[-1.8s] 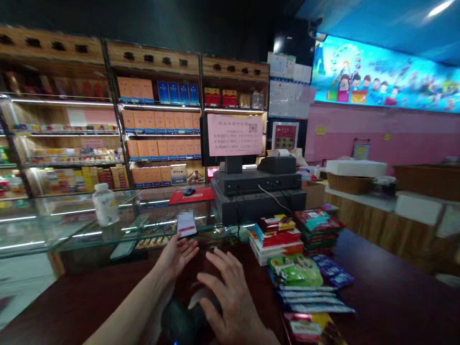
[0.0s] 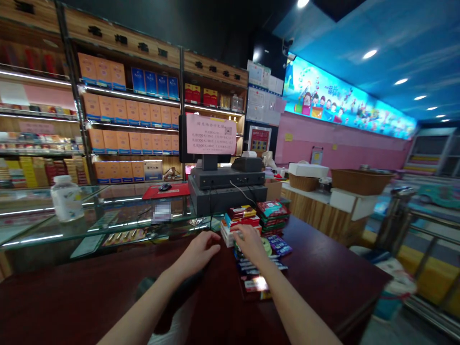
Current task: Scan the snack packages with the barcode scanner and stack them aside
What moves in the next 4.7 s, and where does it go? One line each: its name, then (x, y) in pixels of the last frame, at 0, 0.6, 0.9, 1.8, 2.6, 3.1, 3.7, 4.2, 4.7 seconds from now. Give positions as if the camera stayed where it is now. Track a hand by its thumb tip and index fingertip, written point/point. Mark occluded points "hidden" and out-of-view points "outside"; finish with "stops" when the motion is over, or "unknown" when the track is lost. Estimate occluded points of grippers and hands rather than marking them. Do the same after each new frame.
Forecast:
red and yellow chocolate bar: (242, 211) (243, 212) (243, 210) (238, 211) (187, 227) (173, 238) (174, 245) (168, 244) (164, 242)
left hand: (220, 248)/(220, 240) (236, 225)/(231, 212) (235, 215)/(231, 207) (229, 213)/(225, 205) (170, 236)/(169, 222) (153, 252)/(154, 235) (154, 262)/(154, 242) (147, 261)/(146, 238) (144, 262)/(142, 236)
right hand: (236, 233)/(231, 231) (257, 217)/(254, 206) (256, 215)/(251, 201) (251, 215)/(247, 203) (200, 236)/(202, 217) (187, 248)/(187, 230) (189, 253)/(189, 234) (185, 252)/(185, 226) (185, 249)/(182, 224)

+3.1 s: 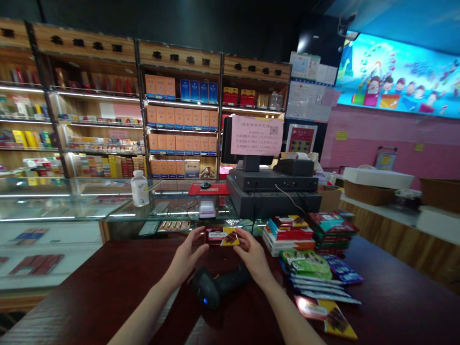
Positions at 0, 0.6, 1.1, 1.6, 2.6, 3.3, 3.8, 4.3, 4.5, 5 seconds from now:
red and yellow chocolate bar: (222, 236) (223, 242) (218, 240) (216, 238) (217, 241) (217, 246) (214, 247) (206, 242) (204, 244) (200, 243)
left hand: (206, 245)/(205, 229) (208, 254)/(206, 236) (202, 252)/(200, 230) (199, 252)/(197, 228) (202, 251)/(196, 226) (201, 256)/(202, 231) (199, 257)/(204, 233) (192, 253)/(194, 232) (189, 254)/(193, 234) (186, 255)/(189, 234)
right hand: (236, 248)/(235, 230) (237, 253)/(236, 234) (234, 252)/(233, 226) (234, 249)/(231, 224) (231, 239)/(231, 241) (231, 240)/(230, 242) (230, 241)/(227, 240) (229, 253)/(225, 238) (225, 286)/(219, 250) (232, 294)/(216, 265)

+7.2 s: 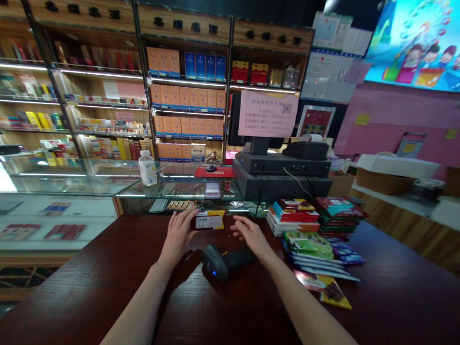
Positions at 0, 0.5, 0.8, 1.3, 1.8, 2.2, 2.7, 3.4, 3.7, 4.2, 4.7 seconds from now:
red and yellow chocolate bar: (209, 220) (214, 222) (211, 221) (188, 216) (176, 232) (168, 238) stops
left hand: (195, 229)/(197, 211) (197, 230)/(203, 214) (194, 227)/(201, 211) (174, 217)/(171, 206) (159, 233)/(158, 223) (147, 242)/(151, 228) (145, 244)/(150, 229) (172, 231)/(177, 219) (209, 224)/(215, 214) (260, 217)/(262, 206) (287, 211)/(283, 195)
right hand: (235, 221)/(232, 218) (231, 213)/(227, 222) (227, 215)/(224, 223) (199, 223)/(204, 217) (183, 245)/(185, 229) (177, 250)/(181, 232) (175, 253)/(179, 233) (207, 225)/(202, 221) (241, 219)/(235, 214) (290, 211)/(282, 204) (305, 211)/(307, 194)

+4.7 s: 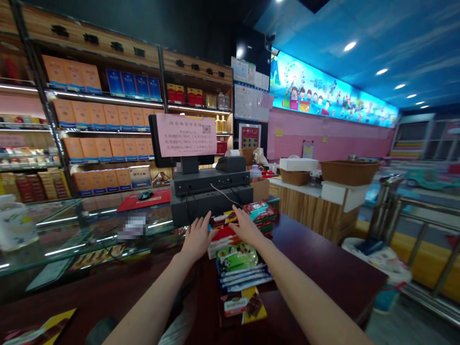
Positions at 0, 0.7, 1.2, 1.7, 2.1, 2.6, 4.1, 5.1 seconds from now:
red and yellow chocolate bar: (224, 218) (219, 221) (192, 231) (146, 254) (133, 267) (131, 274) (98, 275) (105, 277)
black handheld barcode scanner: (108, 331) (108, 331) (108, 331) (108, 331) (108, 331) (108, 331) (111, 344) (101, 313)
left hand: (213, 231)/(210, 213) (212, 234)/(206, 217) (169, 249)/(174, 227) (104, 277)/(119, 256) (93, 290)/(107, 273) (108, 294)/(101, 260) (65, 306)/(69, 273) (72, 308)/(80, 274)
right hand: (231, 224)/(233, 206) (230, 229)/(228, 212) (206, 239)/(203, 223) (164, 261)/(157, 246) (152, 264)/(149, 258) (151, 260)/(150, 258) outside/(125, 303) (134, 312)/(127, 273)

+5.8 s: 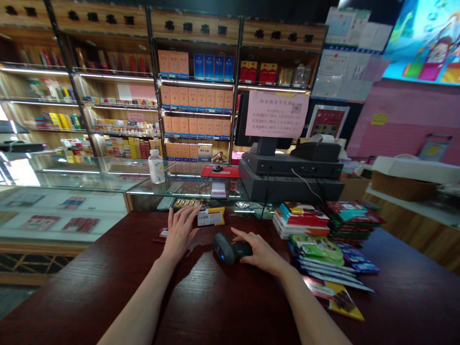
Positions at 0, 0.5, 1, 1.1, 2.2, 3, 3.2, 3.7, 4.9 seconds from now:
red and yellow chocolate bar: (210, 218) (217, 220) (227, 223) (227, 223) (200, 214) (173, 231) stops
left hand: (195, 226)/(200, 208) (202, 227)/(207, 210) (211, 229)/(218, 214) (211, 229)/(218, 214) (182, 212)/(183, 207) (151, 231)/(155, 223) (150, 232)/(154, 225) (150, 234)/(153, 226) (246, 208)/(246, 202)
right hand: (243, 260)/(232, 229) (241, 233)/(238, 222) (245, 216)/(240, 226) (245, 216)/(239, 225) (209, 226)/(216, 206) (181, 244)/(183, 220) (179, 245)/(182, 221) (179, 245)/(182, 222) (276, 215)/(272, 203)

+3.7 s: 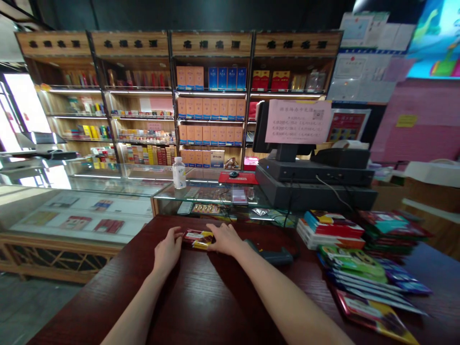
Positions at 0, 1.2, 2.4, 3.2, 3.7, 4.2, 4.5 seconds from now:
red and yellow chocolate bar: (333, 218) (333, 218) (328, 218) (290, 214) (256, 215) (249, 220) (249, 223)
left hand: (178, 237)/(180, 230) (272, 215)/(271, 209) (323, 223)/(316, 211) (278, 219)/(276, 203) (244, 222)/(242, 206) (237, 228)/(235, 210) (235, 233)/(235, 210)
right hand: (206, 250)/(207, 226) (304, 224)/(298, 210) (343, 222)/(344, 208) (312, 223)/(306, 206) (276, 227)/(270, 208) (270, 233)/(264, 209) (271, 236)/(265, 212)

